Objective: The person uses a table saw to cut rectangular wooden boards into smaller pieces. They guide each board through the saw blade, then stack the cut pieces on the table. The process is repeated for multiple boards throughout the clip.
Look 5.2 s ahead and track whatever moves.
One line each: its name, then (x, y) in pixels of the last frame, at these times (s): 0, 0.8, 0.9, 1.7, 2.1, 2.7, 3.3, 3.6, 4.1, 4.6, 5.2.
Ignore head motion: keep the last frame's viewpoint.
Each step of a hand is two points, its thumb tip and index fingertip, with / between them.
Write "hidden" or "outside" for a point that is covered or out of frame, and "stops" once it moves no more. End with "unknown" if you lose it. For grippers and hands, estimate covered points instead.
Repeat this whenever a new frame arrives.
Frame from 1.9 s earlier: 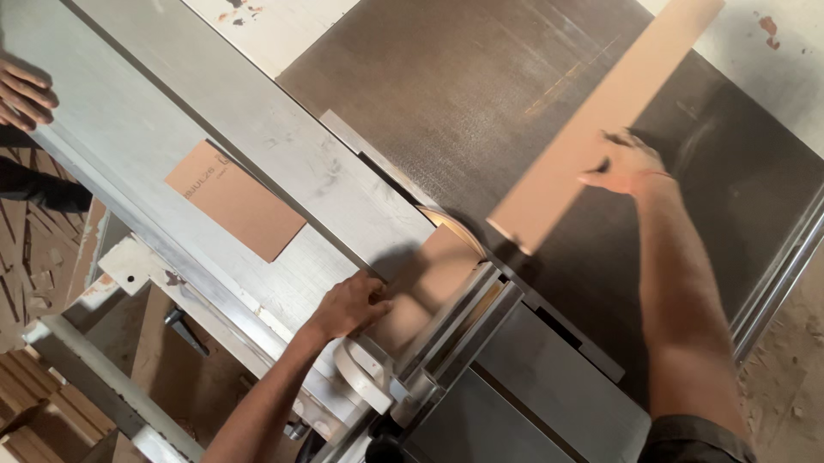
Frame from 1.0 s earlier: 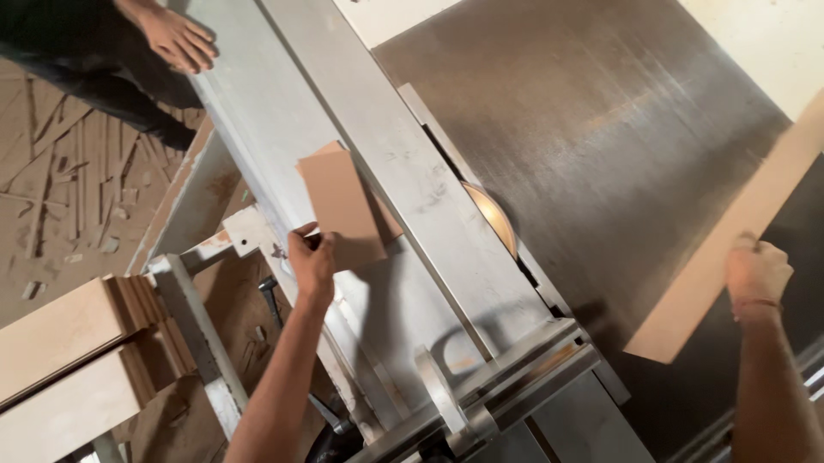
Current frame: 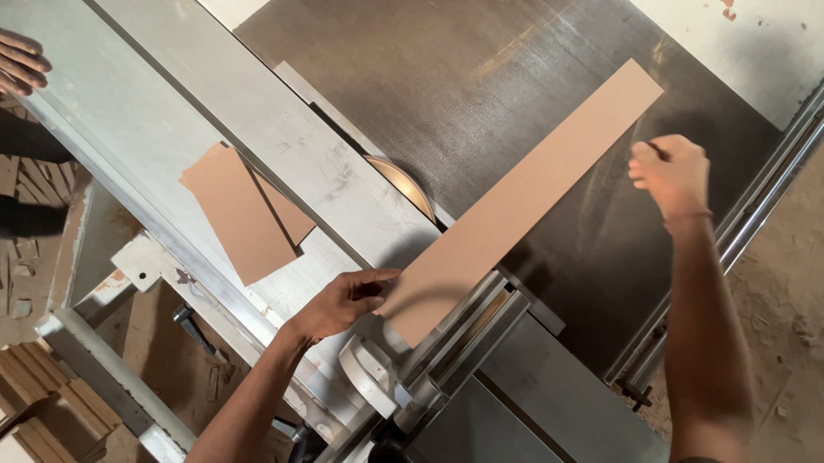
long brown board strip: (521, 199) (510, 202) (509, 204) (508, 203) (580, 154) (607, 183) (567, 194) (483, 242) (463, 245) stops
small cut board piece: hidden hidden hidden hidden (427, 293) (329, 223) (222, 219) stops
sliding saw table with fence: (245, 193) (250, 191) (252, 191) (247, 211) (240, 209) (233, 194) (233, 194) (233, 194) (233, 194) (241, 193) (237, 206)
left hand: (382, 303)/(399, 274) (398, 310)/(391, 283) (398, 312)/(390, 289) (401, 314)/(391, 298) (400, 308)/(396, 294) (312, 250)/(303, 234) (328, 250)/(339, 248) (409, 279)/(409, 253) (384, 305)/(390, 282) (395, 318)/(390, 281) (399, 323)/(388, 296)
right hand: (639, 148)/(643, 149) (545, 190)/(556, 154) (546, 190)/(558, 154) (539, 185)/(553, 144) (586, 186)/(593, 146) (578, 188)/(615, 176) (578, 191)/(572, 200) (539, 237)/(531, 250) (539, 175)/(558, 137) (525, 196)/(529, 159) (519, 193)/(523, 157)

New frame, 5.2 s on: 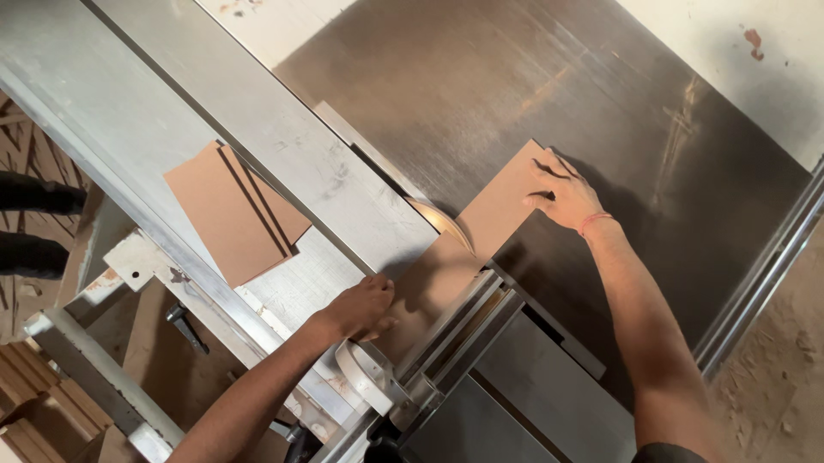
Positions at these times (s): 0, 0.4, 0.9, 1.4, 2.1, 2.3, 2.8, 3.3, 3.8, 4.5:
long brown board strip: (470, 244) (524, 186) (599, 247) (601, 230) (449, 252) (418, 272) (413, 283) (417, 285) (412, 295) (370, 254)
small cut board piece: hidden (423, 294) (421, 289) (306, 216) (219, 209) stops
sliding saw table with fence: (241, 190) (238, 193) (236, 186) (231, 181) (231, 181) (231, 181) (231, 181) (232, 192) (224, 203) (208, 199)
left hand: (396, 323)/(386, 295) (395, 318)/(387, 284) (390, 301)/(384, 288) (273, 242)/(263, 224) (358, 266)/(362, 257) (386, 275)/(385, 256) (379, 300)/(383, 283) (383, 302)/(381, 298) (379, 305)/(374, 304) (334, 273)/(337, 250)
right hand: (526, 199)/(531, 163) (544, 185)/(559, 148) (610, 221)/(611, 200) (624, 175)/(630, 175) (513, 227)/(512, 213) (521, 243)/(517, 235) (445, 360)/(439, 353) (392, 335)/(407, 323) (391, 340)/(406, 333) (387, 342)/(388, 338)

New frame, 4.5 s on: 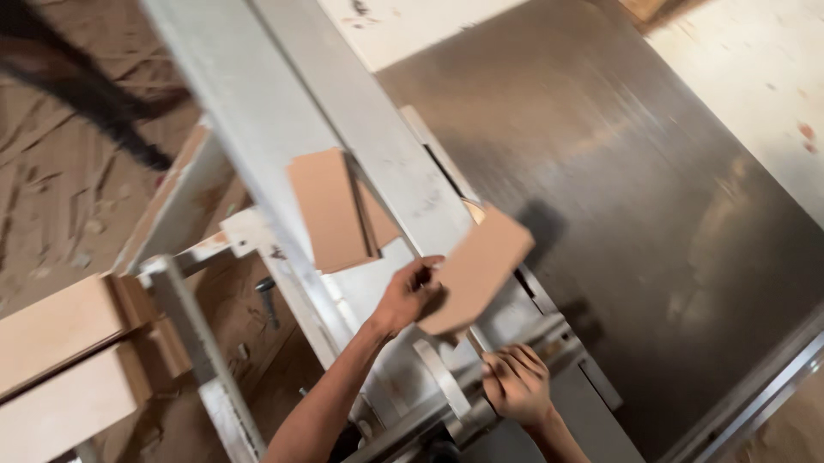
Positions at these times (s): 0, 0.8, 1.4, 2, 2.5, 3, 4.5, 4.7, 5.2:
long brown board strip: (476, 273) (350, 195) stops
long brown board strip: (64, 405) outside outside (238, 444) (408, 361) (432, 345) (461, 340) (543, 256) (723, 270)
curved metal flip stop: (443, 378) (443, 378) (485, 345) (481, 405) (465, 388) (456, 365) stops
sliding saw table with fence: (345, 193) (367, 191) (367, 191) (367, 191) (367, 191) (364, 174) (357, 182) stops
left hand: (437, 283)/(442, 262) (186, 321)/(148, 307) (159, 421)/(139, 363) (370, 389)/(354, 341) (334, 395)/(322, 377) (334, 389)/(325, 372) (380, 167)/(376, 109) (535, 358)/(546, 299) (551, 333)/(545, 319)
right hand: (489, 359)/(488, 355) (512, 347)/(502, 324) (504, 370)/(502, 335) outside/(486, 462) (485, 460)/(468, 440) (485, 327)/(493, 321) (533, 405)/(544, 381) (571, 438)/(570, 404) (638, 320)/(625, 319)

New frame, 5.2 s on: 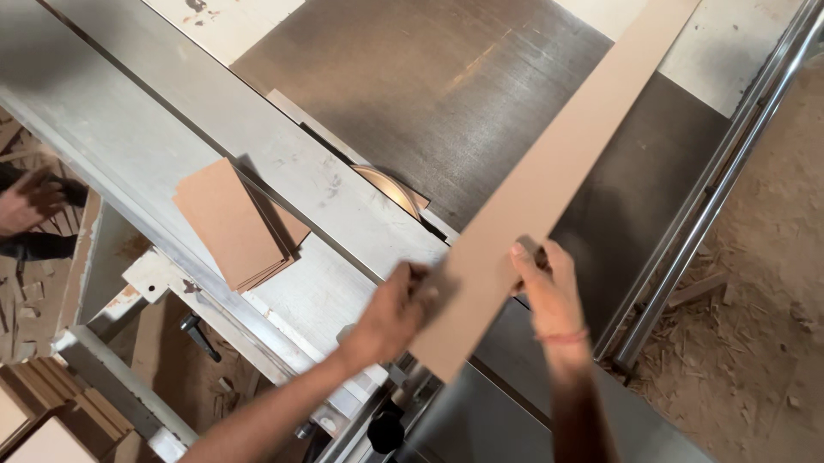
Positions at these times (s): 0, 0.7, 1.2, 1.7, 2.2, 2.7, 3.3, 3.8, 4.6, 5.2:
long brown board strip: (560, 174) (525, 158) (518, 148) (525, 146) (609, 101) (615, 126) (571, 131) (518, 162) (516, 161) (552, 113)
small cut board piece: hidden hidden hidden hidden (424, 278) (408, 251) (221, 221) stops
left hand: (435, 290)/(432, 277) (392, 295)/(388, 283) (389, 305)/(383, 291) (397, 307)/(386, 296) (397, 296)/(391, 292) (367, 271)/(364, 249) (331, 234)/(335, 221) (387, 289)/(391, 266) (390, 309)/(386, 294) (399, 306)/(389, 297)
right hand: (518, 247)/(512, 250) (521, 166)/(538, 133) (514, 178)/(529, 134) (508, 174)/(523, 129) (568, 157)/(590, 138) (606, 158)/(613, 161) (551, 190)/(544, 193) (558, 134)/(567, 130) (515, 176)/(533, 135) (531, 170)/(547, 128)

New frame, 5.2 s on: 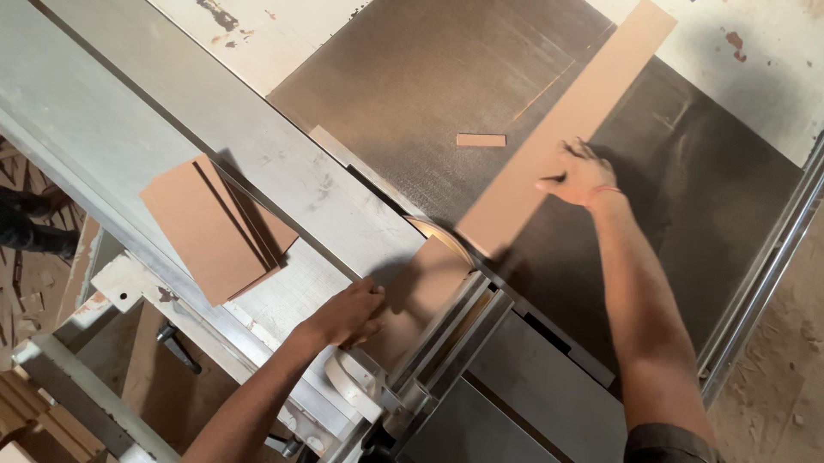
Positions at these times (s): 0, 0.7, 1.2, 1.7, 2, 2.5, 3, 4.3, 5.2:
long brown board strip: (569, 129) (606, 164) (569, 201) (493, 208) (484, 209) (484, 210) (502, 184) (608, 203) (453, 235)
small cut board piece: (415, 300) (368, 248) (209, 222) (209, 222) (209, 222) (209, 222) (209, 222) hidden hidden
left hand: (385, 324)/(376, 312) (315, 272)/(316, 253) (277, 246)/(278, 238) (373, 296)/(380, 277) (371, 299)/(371, 299) (361, 315)/(361, 311) (366, 312)/(366, 318) (185, 253)/(178, 239) (348, 301)/(369, 276)
right hand: (541, 188)/(563, 144) (583, 184)/(610, 189) (586, 216)/(581, 225) (575, 164)/(579, 160) (527, 186)/(541, 156) (522, 201)/(543, 162) (519, 194)/(537, 155) (610, 187)/(626, 184) (550, 164)/(571, 141)

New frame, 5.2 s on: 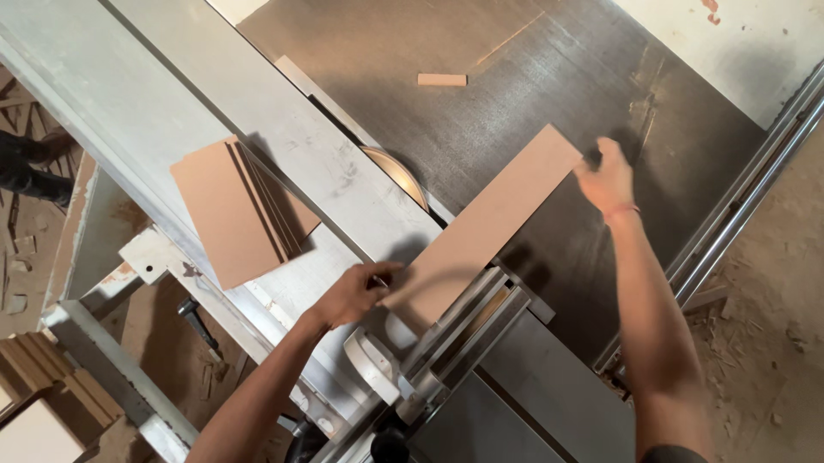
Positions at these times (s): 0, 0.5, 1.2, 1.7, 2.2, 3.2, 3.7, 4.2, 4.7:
long brown board strip: (483, 229) (476, 239) (479, 242) (496, 208) (552, 221) (546, 202) (502, 199) (442, 276) (432, 286)
small cut board piece: hidden hidden hidden hidden (427, 292) (209, 213) stops
left hand: (380, 296)/(399, 270) (400, 299)/(391, 294) (395, 308)/(395, 303) (396, 312)/(399, 303) (399, 303)/(391, 281) (209, 246)/(183, 228) (382, 274)/(386, 265) (406, 284)/(402, 267) (394, 309)/(397, 290)
right hand: (577, 157)/(599, 134) (540, 194)/(541, 159) (536, 198)/(532, 159) (535, 187)/(536, 146) (581, 222)/(576, 179) (591, 166)/(597, 158) (549, 181)/(560, 166) (529, 238)/(522, 229) (454, 340)/(454, 337)

